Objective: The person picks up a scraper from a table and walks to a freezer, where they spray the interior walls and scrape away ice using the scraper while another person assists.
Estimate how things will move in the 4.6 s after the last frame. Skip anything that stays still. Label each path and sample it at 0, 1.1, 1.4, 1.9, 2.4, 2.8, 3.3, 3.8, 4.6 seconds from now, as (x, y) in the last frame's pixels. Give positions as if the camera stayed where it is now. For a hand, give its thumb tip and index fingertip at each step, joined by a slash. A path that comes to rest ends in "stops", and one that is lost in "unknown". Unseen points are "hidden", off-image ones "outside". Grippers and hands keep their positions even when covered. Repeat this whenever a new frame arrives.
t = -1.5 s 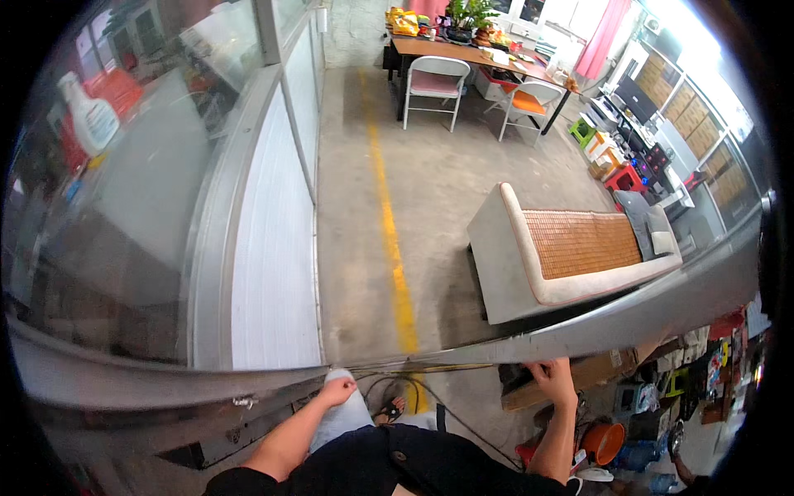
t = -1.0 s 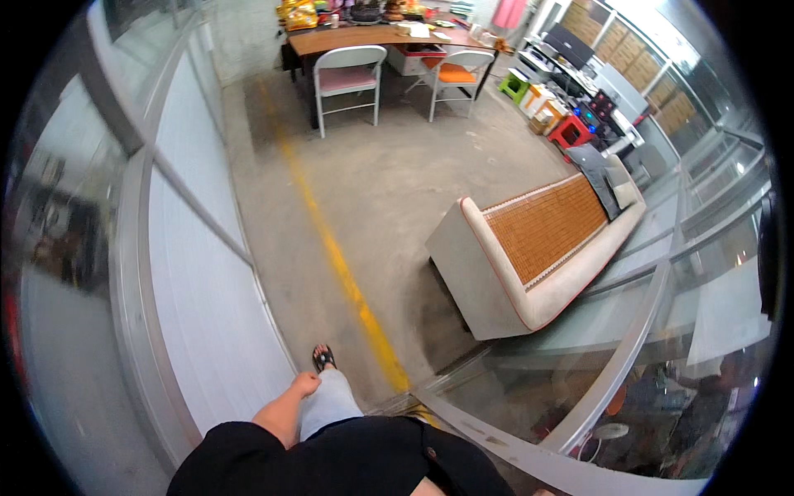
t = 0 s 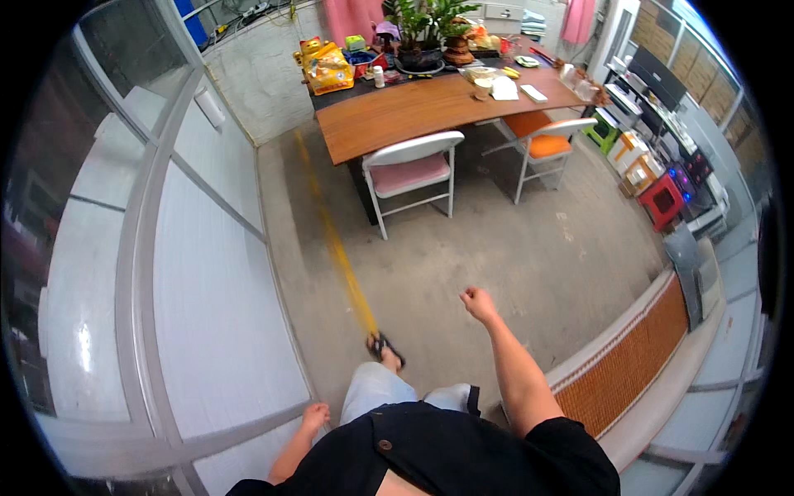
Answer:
yellow and black scraper: (403, 78) (409, 61) (417, 50) (435, 53) (242, 467) outside hidden hidden hidden
left hand: (329, 406)/(331, 407) (337, 217)/(338, 224) (330, 186)/(331, 190) (360, 145)/(363, 151) (393, 254)/(398, 260) (398, 414)/(402, 415) (485, 495)/(487, 493) unknown
right hand: (461, 295)/(466, 298) (426, 83)/(431, 77) (427, 92)/(433, 94) (441, 169)/(442, 173) (310, 472)/(297, 482) outside outside outside outside

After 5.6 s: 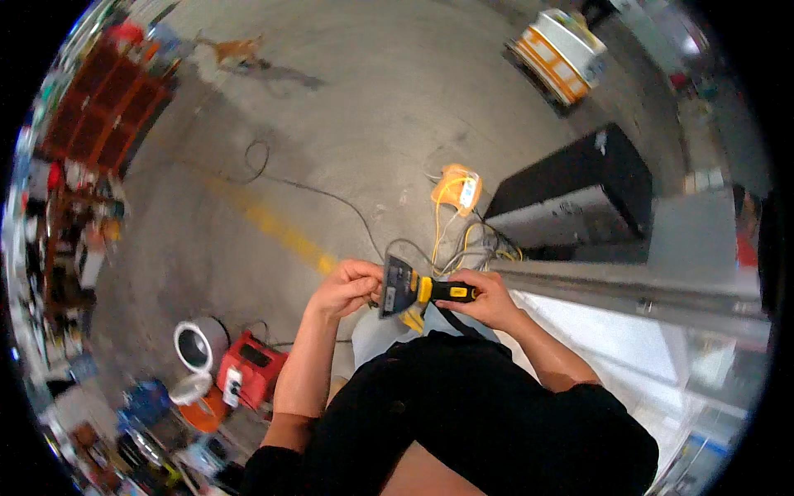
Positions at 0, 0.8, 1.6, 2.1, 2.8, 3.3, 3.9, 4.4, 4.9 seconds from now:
yellow and black scraper: (423, 289) (280, 53) (348, 235) (372, 245) (333, 254) (332, 113) (247, 22) (383, 53) (581, 52)
metal-framed glass door: hidden hidden (522, 495) (554, 473) (612, 371) (599, 346) (590, 347) stops
left hand: (381, 297)/(397, 274) (291, 46)/(287, 61) (357, 242)/(346, 246) (376, 255)/(366, 258) (345, 260)/(336, 266) (340, 117)/(335, 125) (253, 12)/(257, 17) (383, 54)/(383, 55) (578, 49)/(580, 58)
right hand: (443, 306)/(449, 285) (509, 366)/(508, 368) (495, 424)/(494, 426) (514, 403)/(515, 405) (559, 325)/(557, 325) (558, 315)/(556, 315) (481, 211)/(475, 217) (481, 158)/(479, 163) (547, 84)/(545, 88)

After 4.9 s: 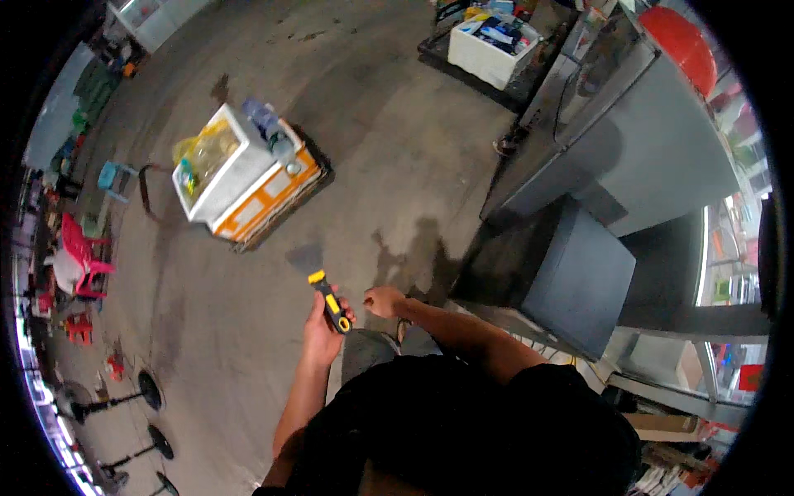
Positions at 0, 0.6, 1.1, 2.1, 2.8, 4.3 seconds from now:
yellow and black scraper: (320, 283) (359, 94) (441, 42) outside outside (528, 4)
left hand: (319, 296)/(338, 291) (350, 101)/(366, 108) (433, 46)/(436, 56) outside outside/(517, 4) outside/(524, 10)
right hand: (368, 306)/(372, 303) (358, 116)/(353, 129) (424, 47)/(420, 50) (532, 30)/(529, 32) (567, 46)/(575, 47) (527, 2)/(525, 8)

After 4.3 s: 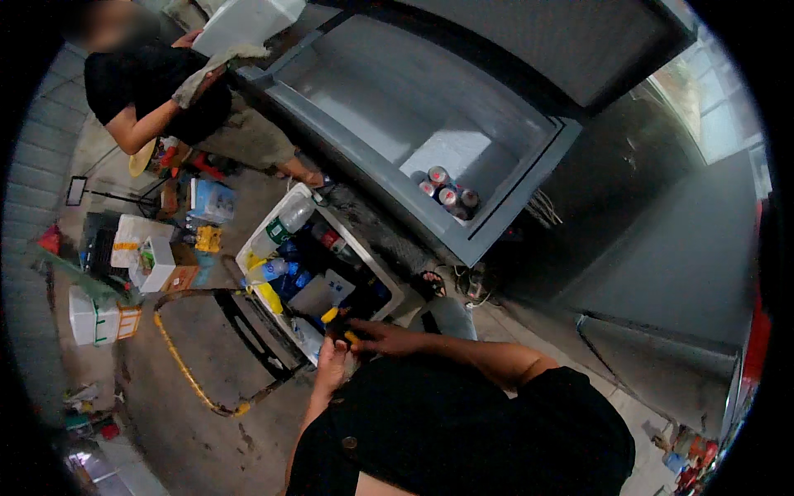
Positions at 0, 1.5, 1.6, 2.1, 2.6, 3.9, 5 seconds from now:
yellow and black scraper: (331, 317) (532, 95) (523, 89) (507, 82) (512, 82) (451, 314) (360, 371)
left hand: (330, 335)/(345, 323) (340, 132)/(317, 136) (335, 134)/(313, 138) (332, 134)/(311, 140) (338, 146)/(317, 146) (443, 330)/(462, 336) (378, 382)/(388, 371)
right hand: (356, 346)/(346, 324) (538, 99)/(541, 90) (530, 91)/(532, 83) (514, 81)/(515, 75) (516, 76)/(518, 70) (436, 366)/(442, 349) unknown

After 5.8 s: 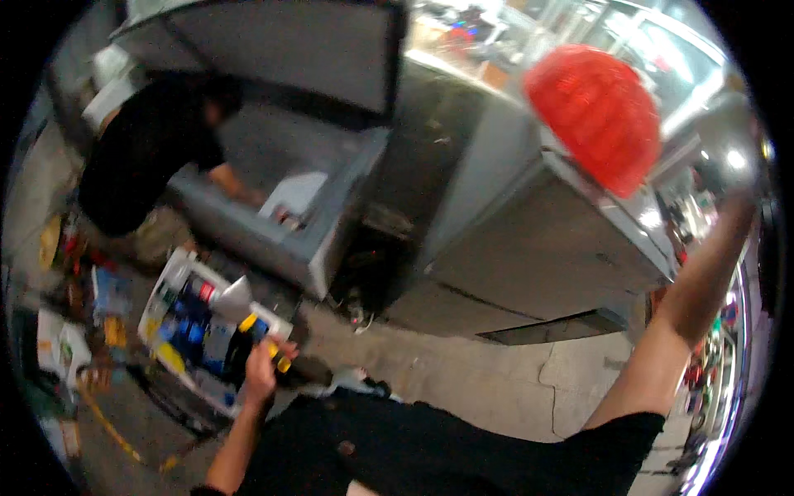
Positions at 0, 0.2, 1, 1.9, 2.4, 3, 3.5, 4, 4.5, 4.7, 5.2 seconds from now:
yellow and black scraper: (251, 322) (241, 315) (177, 282) (217, 201) stops
white spray bottle: hidden hidden (296, 161) (306, 175) (317, 189) (322, 188) (320, 189) (304, 180) (292, 168) (288, 165) (272, 158)
left hand: (264, 346)/(277, 343) (251, 335)/(265, 334) (168, 272)/(177, 276) (211, 209)/(203, 207) (211, 207)/(201, 203) stops

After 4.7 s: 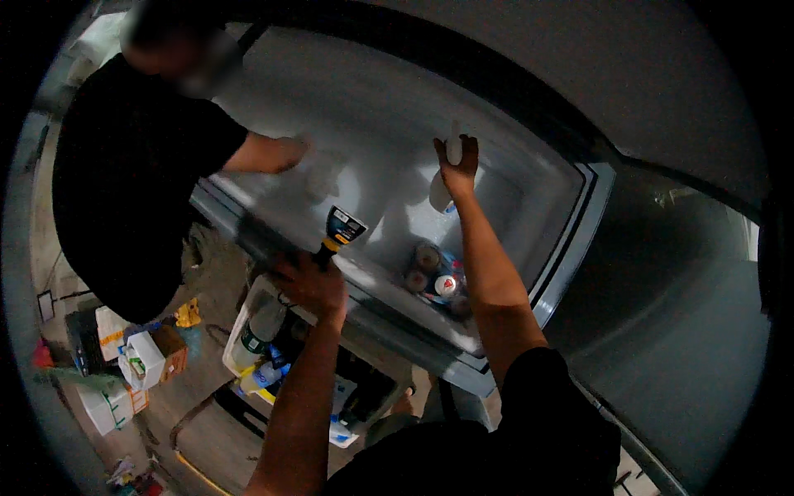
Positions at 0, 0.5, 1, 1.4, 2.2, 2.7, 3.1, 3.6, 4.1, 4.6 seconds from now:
yellow and black scraper: (333, 243) (336, 245) (349, 244) (346, 246) (334, 243) (330, 240) (327, 237) (326, 237) (330, 238) (338, 239)
white spray bottle: (448, 174) (416, 154) (389, 127) (385, 137) (423, 190) (444, 211) (476, 240) (480, 242) (506, 217) (436, 172)
left hand: (324, 259)/(303, 252) (328, 261)/(309, 257) (343, 264)/(324, 259) (339, 265)/(320, 255) (330, 257)/(314, 251) (322, 259)/(306, 254) (322, 257)/(304, 252) (320, 258)/(300, 250) (323, 257)/(305, 250) (325, 260)/(308, 251)
right hand: (436, 143)/(454, 140) (401, 120)/(420, 111) (365, 97)/(388, 82) (361, 105)/(380, 94) (428, 152)/(440, 155) (466, 181)/(471, 195) (500, 210)/(504, 226) (506, 218)/(506, 232) (506, 188)/(518, 200) (422, 141)/(445, 133)

